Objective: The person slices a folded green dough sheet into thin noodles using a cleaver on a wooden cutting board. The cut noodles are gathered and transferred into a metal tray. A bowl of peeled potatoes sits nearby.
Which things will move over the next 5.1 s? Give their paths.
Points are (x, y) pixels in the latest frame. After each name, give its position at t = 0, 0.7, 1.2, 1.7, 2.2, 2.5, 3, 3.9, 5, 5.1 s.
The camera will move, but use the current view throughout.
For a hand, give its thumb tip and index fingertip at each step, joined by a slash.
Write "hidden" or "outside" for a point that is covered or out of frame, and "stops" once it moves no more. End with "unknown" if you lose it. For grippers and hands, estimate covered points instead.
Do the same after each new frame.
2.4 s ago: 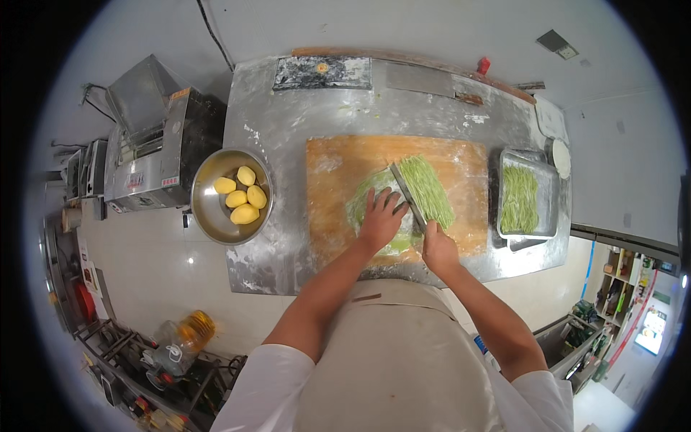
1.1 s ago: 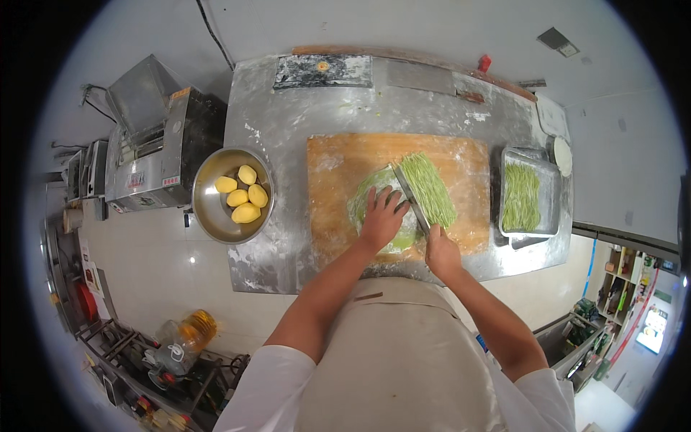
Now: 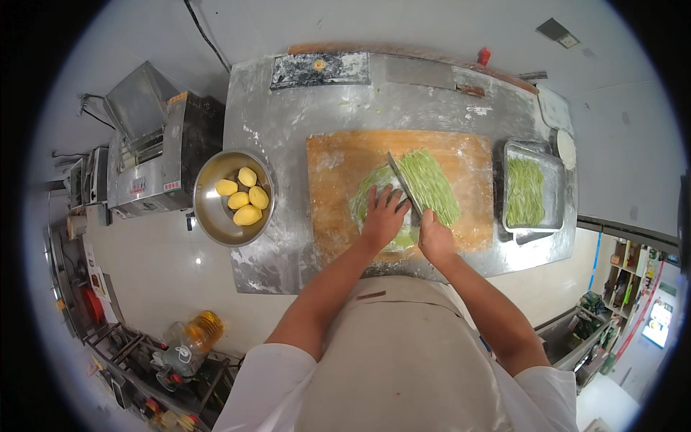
steel cleaver with wooden handle: (407, 188) (444, 196) (465, 152) stops
bunch of green noodles: (430, 188) (430, 188) (430, 188) (423, 187) (423, 192) (457, 215) (548, 192) (530, 193) (539, 196) (539, 196)
left hand: (399, 214)/(406, 203) (398, 213)/(406, 202) (422, 212)/(414, 203) (422, 203)/(420, 207) (430, 203)/(428, 200) (463, 216)/(458, 207) (555, 194)/(547, 188) (539, 221)/(540, 215) (401, 216)/(398, 197) (397, 218)/(394, 198)
right hand: (424, 227)/(428, 220) (458, 231)/(461, 221) (468, 189)/(471, 169) (456, 196)/(452, 179) (440, 202)/(431, 194) (472, 214)/(468, 202) (558, 197)/(554, 187) (534, 217)/(535, 207) (465, 198)/(471, 177) (463, 197)/(469, 175)

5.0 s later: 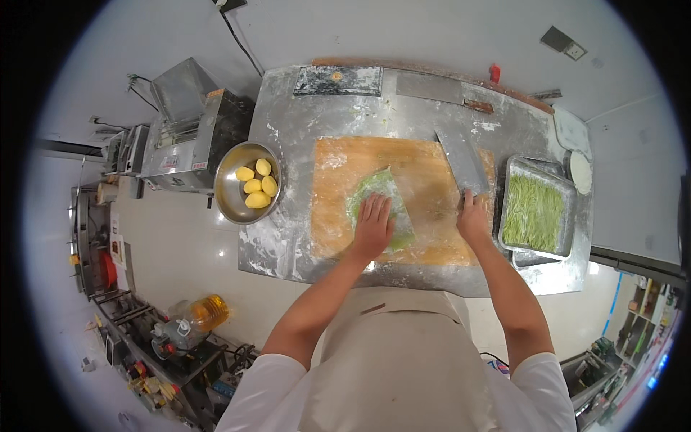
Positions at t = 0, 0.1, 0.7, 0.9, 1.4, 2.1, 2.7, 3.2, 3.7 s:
steel cleaver with wooden handle: (464, 165) (463, 168) (409, 200) (404, 202) (403, 201) (396, 192) (403, 203) (395, 196) (400, 204)
right hand: (463, 210)/(471, 190) (461, 210)/(469, 188) (425, 244)/(430, 240) (423, 245)/(427, 242) (420, 239)/(425, 236) (416, 238)/(419, 229) (423, 246)/(426, 239) (415, 243)/(416, 235) (419, 251)/(424, 241)

